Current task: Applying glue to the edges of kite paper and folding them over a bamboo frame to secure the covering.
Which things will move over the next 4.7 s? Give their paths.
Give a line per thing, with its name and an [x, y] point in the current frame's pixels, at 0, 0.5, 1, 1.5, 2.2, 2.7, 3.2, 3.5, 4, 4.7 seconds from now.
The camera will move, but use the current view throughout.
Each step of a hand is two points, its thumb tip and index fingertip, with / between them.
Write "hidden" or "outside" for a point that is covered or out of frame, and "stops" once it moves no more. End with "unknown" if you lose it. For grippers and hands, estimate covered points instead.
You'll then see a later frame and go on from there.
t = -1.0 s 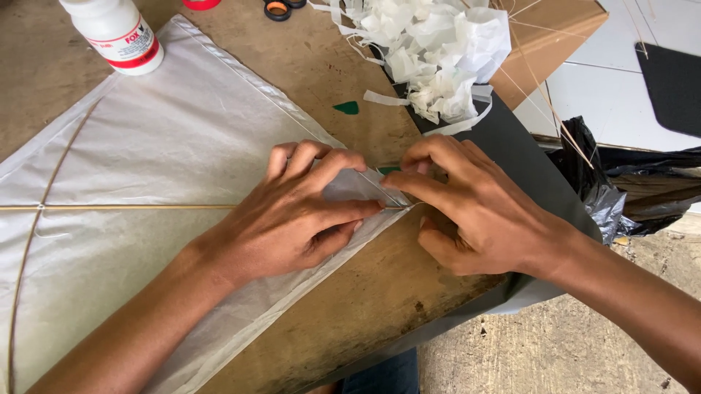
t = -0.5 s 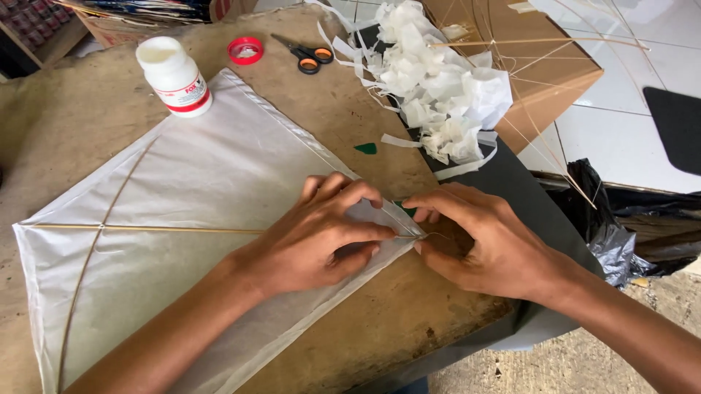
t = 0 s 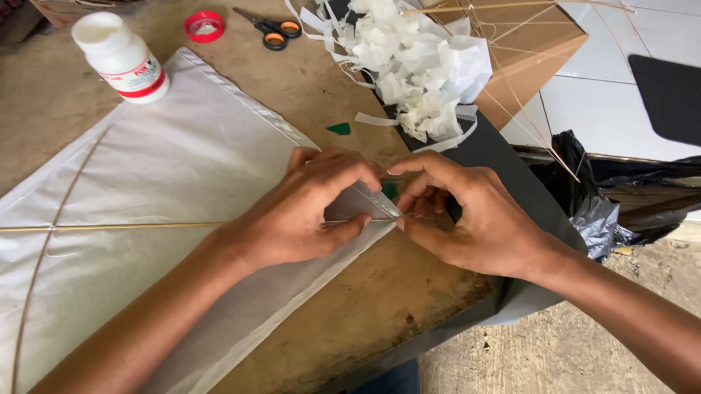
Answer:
white paper kite with bamboo frame: [164, 224] [177, 220] [180, 218] [176, 218] [171, 219] stops
left hand: [362, 218]/[375, 196] [369, 213]/[372, 194] [364, 210]/[370, 201] [369, 205]/[369, 204] [363, 209]/[371, 198] [361, 212]/[372, 194] [363, 211]/[371, 195] [361, 209]/[370, 198] [360, 217]/[373, 196] [360, 218]/[373, 195]
right hand: [403, 224]/[387, 173] [397, 226]/[390, 165] [396, 227]/[387, 165] [396, 229]/[387, 167] [398, 231]/[386, 168] [394, 228]/[384, 163] [394, 229]/[384, 166] [397, 231]/[384, 166] [412, 242]/[386, 166] [419, 236]/[401, 168]

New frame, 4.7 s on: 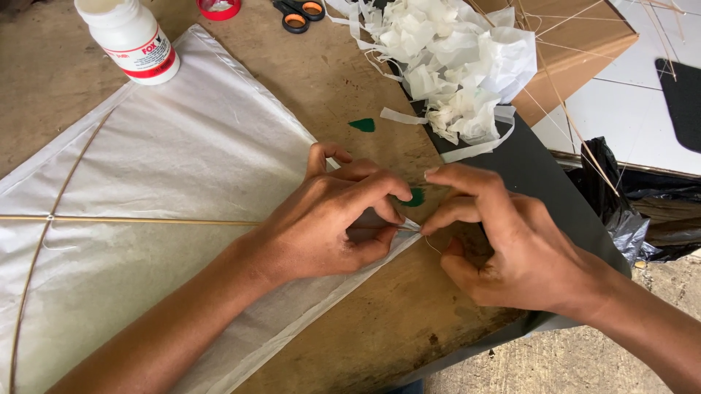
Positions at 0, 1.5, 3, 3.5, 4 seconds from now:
white paper kite with bamboo frame: [175, 221] [162, 226] [165, 217] stops
left hand: [385, 227]/[403, 204] [334, 193]/[364, 132] [298, 176]/[343, 150] [298, 171]/[340, 149] [293, 165]/[328, 155]
right hand: [449, 251]/[437, 177] [430, 226]/[421, 140] [382, 214]/[384, 152] stops

